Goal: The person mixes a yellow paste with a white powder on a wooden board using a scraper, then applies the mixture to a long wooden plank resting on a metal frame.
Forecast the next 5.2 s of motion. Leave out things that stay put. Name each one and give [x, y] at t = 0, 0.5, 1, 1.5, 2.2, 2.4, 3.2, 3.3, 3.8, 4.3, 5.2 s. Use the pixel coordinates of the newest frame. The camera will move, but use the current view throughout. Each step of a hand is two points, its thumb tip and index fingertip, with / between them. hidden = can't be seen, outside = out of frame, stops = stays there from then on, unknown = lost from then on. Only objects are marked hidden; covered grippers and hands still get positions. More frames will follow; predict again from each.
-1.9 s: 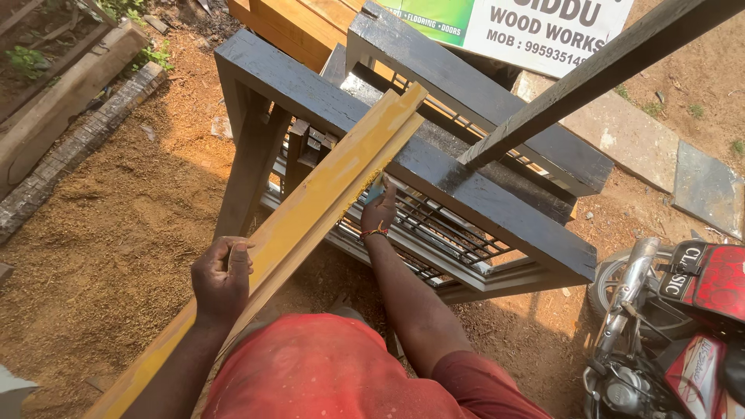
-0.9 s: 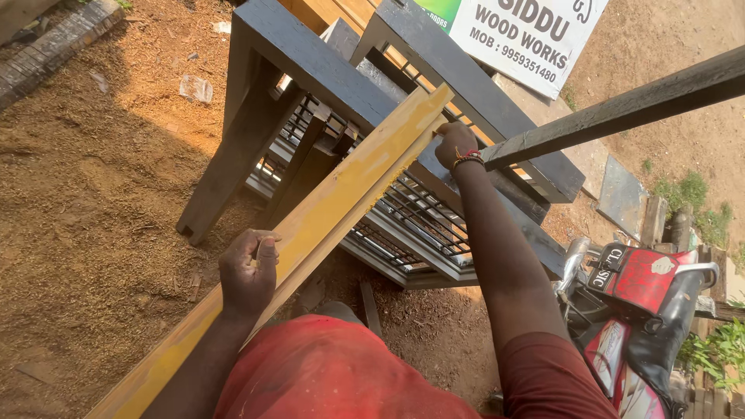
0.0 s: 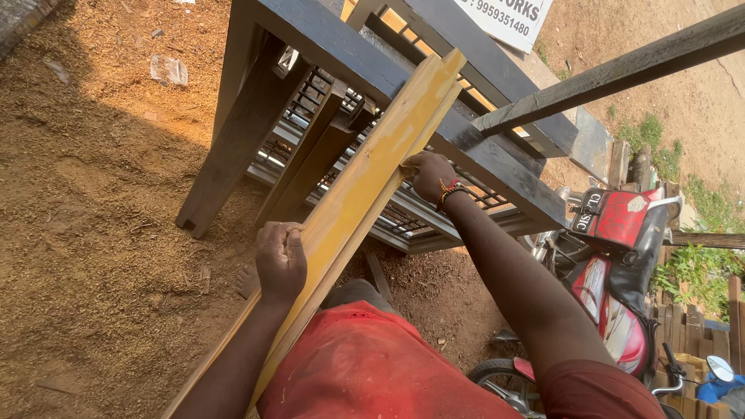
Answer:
small blue putty scraper: [406, 169] [393, 213] [473, 226] [481, 214] [434, 154] [420, 177] [404, 208] [438, 171] [434, 125] [408, 161] [448, 246]
left hand: [296, 231]/[299, 230] [335, 233]/[325, 214] [394, 198]/[418, 149] [463, 101]/[462, 51] [352, 169]/[331, 154] [353, 168]/[333, 153] [353, 169]/[340, 158] [351, 167]/[339, 158] [348, 168]/[336, 157] [342, 170]/[333, 157] [394, 199]/[417, 147]
right hand: [420, 175]/[404, 164] [400, 217]/[387, 209] [478, 227]/[472, 210] [501, 208]/[483, 201] [424, 168]/[433, 151] [412, 189]/[419, 170] [396, 211]/[407, 190] [431, 179]/[440, 164] [435, 125]/[434, 126] [413, 162]/[416, 168] [462, 240]/[445, 233]

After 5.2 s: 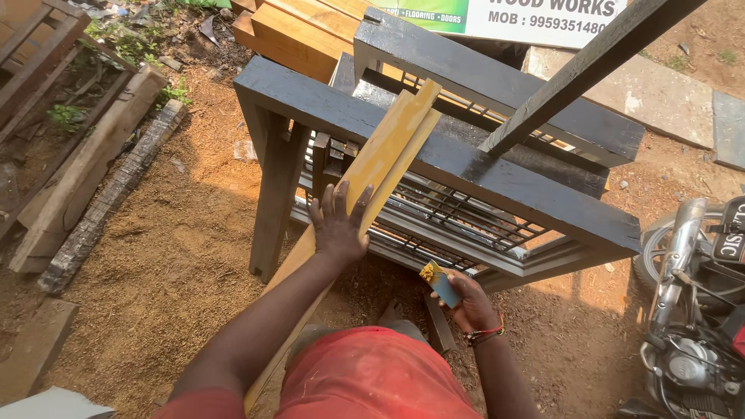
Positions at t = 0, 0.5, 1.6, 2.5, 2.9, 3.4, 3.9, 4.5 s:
small blue putty scraper: [441, 285] [477, 304] [327, 310] [297, 300] [315, 295] [325, 273] [340, 245] [371, 221]
left hand: [365, 238]/[368, 185] [432, 133]/[419, 83] [268, 268]/[246, 258] [283, 254]/[260, 241] [280, 253]/[260, 242] [279, 252]/[261, 244] [277, 250]/[260, 243] [278, 252]/[267, 249]
right hand: [454, 277]/[441, 271] [492, 300]/[472, 288] [334, 310]/[325, 294] [306, 311]/[301, 302] [325, 301]/[319, 291] [337, 279]/[330, 270] [349, 253]/[346, 244] [376, 231]/[375, 229]

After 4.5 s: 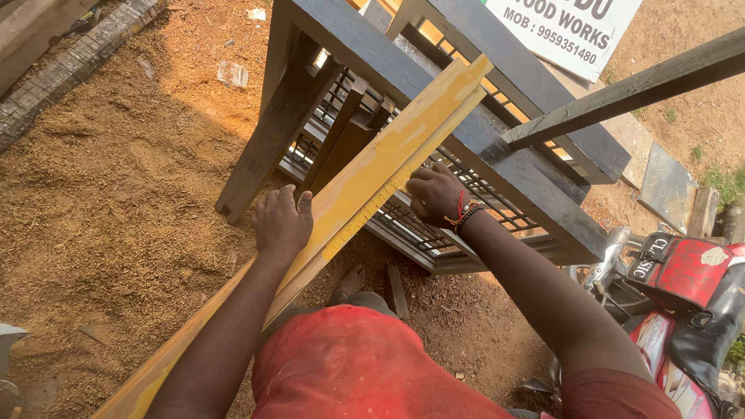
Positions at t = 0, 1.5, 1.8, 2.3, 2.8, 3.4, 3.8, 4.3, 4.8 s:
small blue putty scraper: [411, 182] [382, 187] [363, 205] [324, 241] [296, 295] [384, 303] [423, 279] [438, 252] [413, 243]
left hand: [311, 191]/[290, 186] [305, 189]/[297, 191] [300, 189]/[299, 189] [297, 191]/[297, 187] [294, 199]/[289, 185] [375, 191]/[383, 182] [407, 161]/[421, 148] [386, 201]/[386, 196] [321, 322]/[310, 320]
right hand: [415, 192]/[411, 191] [386, 183]/[387, 186] [366, 206]/[370, 210] [323, 244]/[332, 247] [292, 306]/[301, 307] [397, 306]/[384, 300] [432, 283]/[420, 273] [452, 247]/[436, 236] [429, 232]/[411, 230]

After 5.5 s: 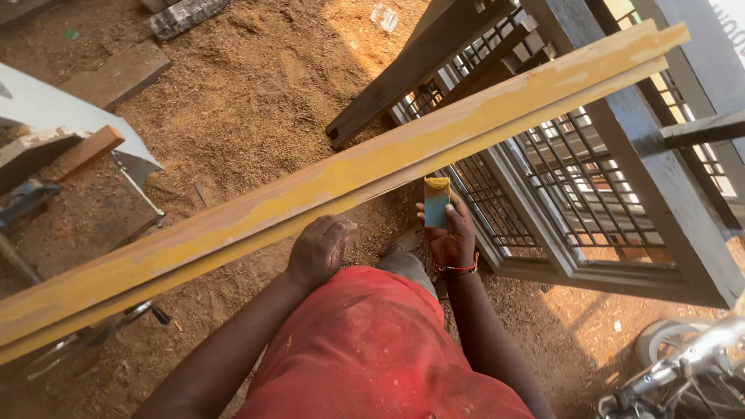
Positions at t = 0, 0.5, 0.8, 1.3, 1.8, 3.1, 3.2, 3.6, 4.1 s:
small blue putty scraper: [436, 203] [403, 202] [433, 188] [407, 174] [373, 204] [418, 184] [432, 209] [402, 226] [341, 221]
left hand: [344, 240]/[351, 225] [329, 192]/[335, 183] [320, 186]/[325, 174] [315, 190]/[321, 175] [312, 187]/[318, 173] [301, 183]/[306, 170] [303, 183]/[308, 171] [318, 182]/[317, 167] [307, 170]/[302, 149]
right hand: [450, 208]/[446, 186] [390, 212]/[405, 196] [427, 190]/[440, 180] [408, 169]/[420, 179] [371, 211]/[376, 197] [423, 201]/[427, 200] [440, 222]/[432, 220] [412, 227]/[404, 210] [324, 229]/[341, 211]

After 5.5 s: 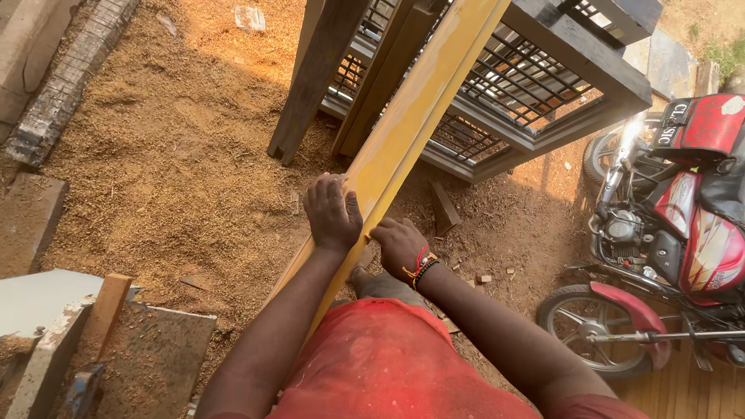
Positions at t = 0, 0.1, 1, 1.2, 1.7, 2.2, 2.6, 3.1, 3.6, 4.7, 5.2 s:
small blue putty scraper: [371, 235] [385, 221] [462, 109] [446, 102] [414, 154] [382, 223] [399, 213] [407, 219] [379, 215] [460, 248] [485, 239]
left hand: [352, 189]/[341, 177] [352, 192]/[339, 178] [357, 190]/[345, 177] [355, 188]/[344, 174] [352, 189]/[341, 175] [348, 192]/[339, 178] [352, 192]/[344, 180] [353, 191]/[346, 180] [345, 194]/[338, 181] [393, 215]/[399, 159] [464, 94]/[484, 39]
right hand: [387, 240]/[373, 234] [397, 226]/[384, 218] [469, 118]/[463, 105] [450, 113]/[443, 104] [423, 163]/[411, 154] [402, 232]/[383, 225] [404, 220]/[399, 200] [416, 233]/[411, 212] [394, 226]/[378, 218] [465, 254]/[456, 243] [486, 242]/[478, 232]

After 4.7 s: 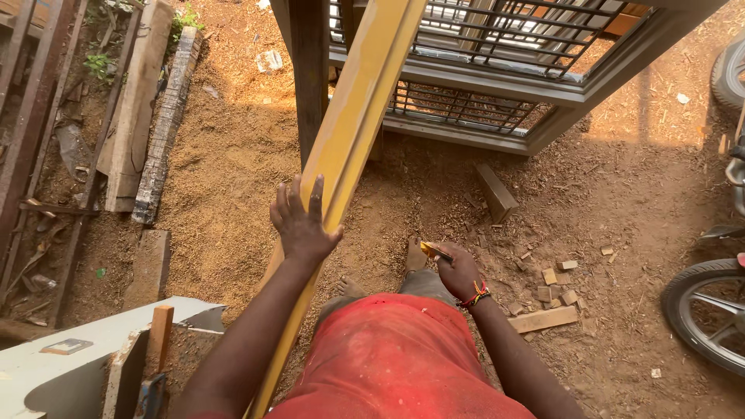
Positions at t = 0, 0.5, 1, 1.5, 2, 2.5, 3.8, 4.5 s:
small blue putty scraper: [434, 251] [474, 236] [402, 192] [381, 249] [369, 291] [358, 365] [298, 393] [253, 417]
left hand: [339, 230]/[318, 177] [388, 88]/[363, 30] [290, 241]/[263, 221] [326, 317]/[314, 298] [317, 338]/[302, 313] outside outside outside
right hand: [440, 258]/[431, 247] [474, 239]/[467, 229] [416, 188]/[399, 179] [389, 238]/[372, 230] [377, 287]/[364, 270] [365, 361]/[353, 345] [293, 404]/[297, 385] outside/[264, 413]

